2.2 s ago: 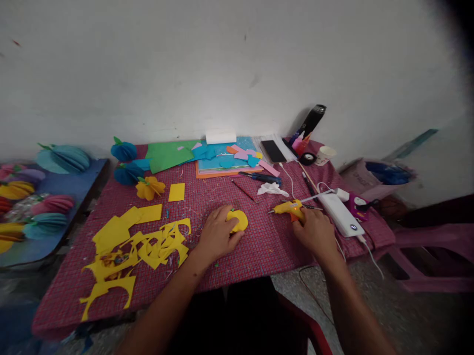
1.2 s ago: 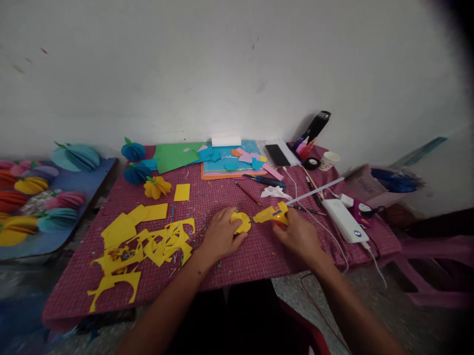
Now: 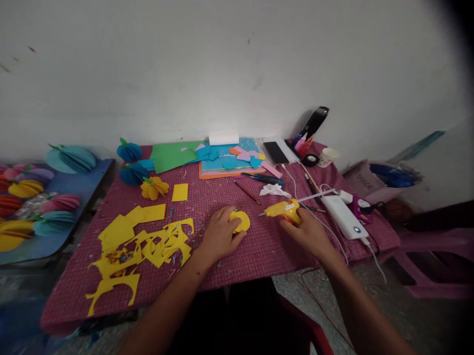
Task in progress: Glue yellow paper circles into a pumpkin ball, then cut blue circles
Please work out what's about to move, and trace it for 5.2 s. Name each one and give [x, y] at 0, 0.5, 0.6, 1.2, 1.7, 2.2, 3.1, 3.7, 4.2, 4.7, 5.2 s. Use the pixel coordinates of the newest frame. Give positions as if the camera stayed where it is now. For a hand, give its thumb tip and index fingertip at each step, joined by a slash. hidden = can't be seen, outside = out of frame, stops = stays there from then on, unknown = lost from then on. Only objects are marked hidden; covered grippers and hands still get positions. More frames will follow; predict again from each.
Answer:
yellow hot glue gun: [284, 208] [296, 211] stops
left hand: [244, 233]/[241, 225] [245, 234]/[241, 211] [244, 232]/[240, 211] [243, 233]/[241, 210] [240, 232]/[242, 218] [243, 232]/[242, 224] [245, 233]/[242, 225] [243, 232]/[242, 227] [243, 233]/[244, 221] [239, 231]/[236, 223] [238, 231]/[239, 221]
right hand: [283, 220]/[290, 220] [276, 222]/[273, 219] [255, 227]/[251, 226] [247, 223]/[244, 229] [250, 223]/[251, 226] [248, 224]/[246, 219] [261, 232]/[255, 220] [255, 231]/[249, 212] [260, 226]/[255, 209] [251, 227]/[248, 227] [250, 226]/[250, 225]

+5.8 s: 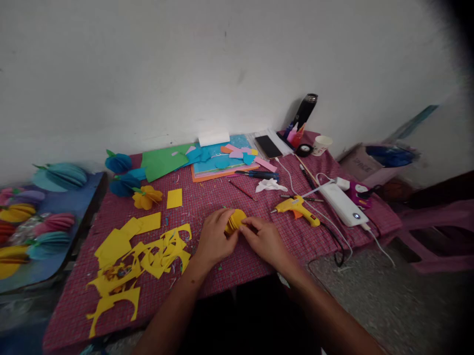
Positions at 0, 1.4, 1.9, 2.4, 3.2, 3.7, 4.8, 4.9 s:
yellow hot glue gun: [293, 205] [293, 205] [292, 205] [298, 203] [263, 208] [262, 209] [296, 205] [296, 205]
left hand: [236, 228]/[236, 211] [235, 232]/[238, 227] [239, 233]/[244, 229] [239, 233]/[243, 229] [239, 233]/[245, 229] [238, 234]/[244, 229] [235, 230]/[239, 211] [235, 230]/[238, 209]
right hand: [243, 227]/[240, 226] [246, 222]/[247, 228] [304, 216]/[303, 207] [298, 216]/[294, 206] [272, 215]/[276, 209] [273, 217]/[274, 210] [298, 211]/[302, 209] [285, 216]/[284, 213]

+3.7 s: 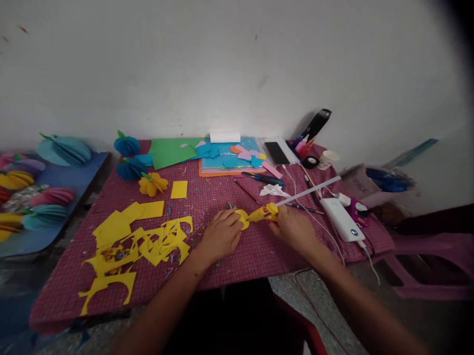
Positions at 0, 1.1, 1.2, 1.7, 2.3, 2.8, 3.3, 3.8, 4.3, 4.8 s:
yellow hot glue gun: [265, 212] [299, 213] stops
left hand: [240, 233]/[246, 229] [237, 229]/[244, 210] [237, 228]/[243, 208] [235, 229]/[244, 207] [238, 229]/[246, 219] [243, 231]/[248, 227] [242, 231]/[249, 228] [234, 227]/[239, 211] stops
right hand: [275, 221]/[277, 214] [300, 219]/[304, 217] [288, 222]/[287, 219] [242, 228]/[237, 229] [247, 224]/[247, 227] [251, 223]/[251, 219] [256, 232]/[250, 223] [301, 226]/[296, 220] [299, 224]/[297, 216] [246, 220]/[245, 225]

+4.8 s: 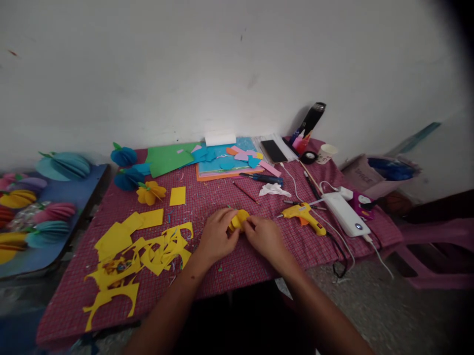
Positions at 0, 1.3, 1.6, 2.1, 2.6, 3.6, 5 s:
yellow hot glue gun: [300, 212] [300, 212] [303, 210] [279, 206] [267, 207] [292, 206] [303, 211]
left hand: [237, 228]/[240, 212] [241, 235]/[246, 230] [241, 235]/[245, 230] [242, 235]/[246, 229] [242, 234]/[247, 229] [242, 235]/[246, 228] [237, 229]/[240, 211]
right hand: [246, 222]/[246, 228] [304, 219]/[309, 215] [306, 218]/[308, 221] [278, 217]/[289, 212] [274, 214]/[277, 207] [290, 216]/[298, 217] [244, 227]/[241, 226]

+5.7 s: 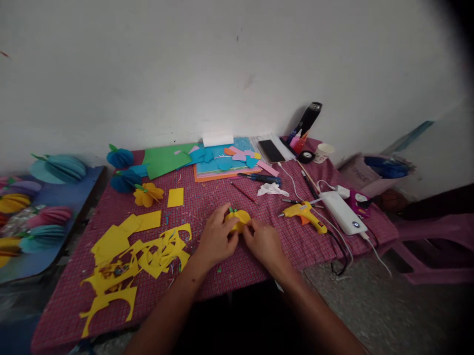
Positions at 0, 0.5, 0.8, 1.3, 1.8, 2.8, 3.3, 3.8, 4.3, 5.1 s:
yellow hot glue gun: [301, 210] [301, 210] [301, 210] [301, 210] [301, 210] [301, 210] [301, 210] [301, 210] [300, 210] [268, 207]
left hand: [234, 232]/[240, 222] [240, 234]/[246, 231] [242, 234]/[249, 228] [241, 234]/[248, 228] [237, 231]/[246, 224] [235, 232]/[238, 214] [233, 231]/[238, 211] [239, 236]/[246, 231] stops
right hand: [248, 226]/[247, 230] [248, 226]/[252, 228] [251, 225]/[249, 221] [251, 228]/[247, 222] [253, 227]/[248, 219] [248, 223]/[247, 223] [244, 225]/[245, 228] [249, 222]/[252, 227] [306, 221]/[309, 215] [273, 217]/[278, 213]

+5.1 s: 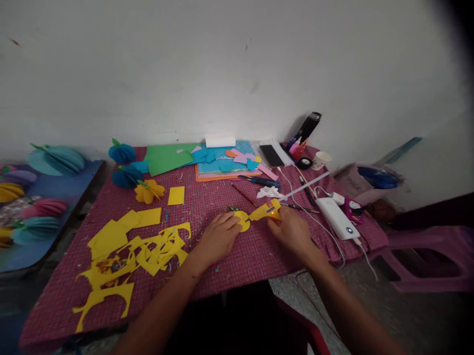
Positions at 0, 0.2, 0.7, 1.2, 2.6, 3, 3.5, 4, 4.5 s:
yellow hot glue gun: [267, 209] [266, 209] [263, 208] [269, 209] [280, 209] [270, 209] [267, 208] [266, 205] [285, 210]
right hand: [271, 219]/[277, 216] [271, 218]/[276, 216] [271, 215]/[272, 211] [277, 216]/[277, 210] [280, 219]/[288, 221] [274, 219]/[279, 216] [273, 217]/[277, 215] [271, 213]/[273, 206] [285, 219]/[290, 221]

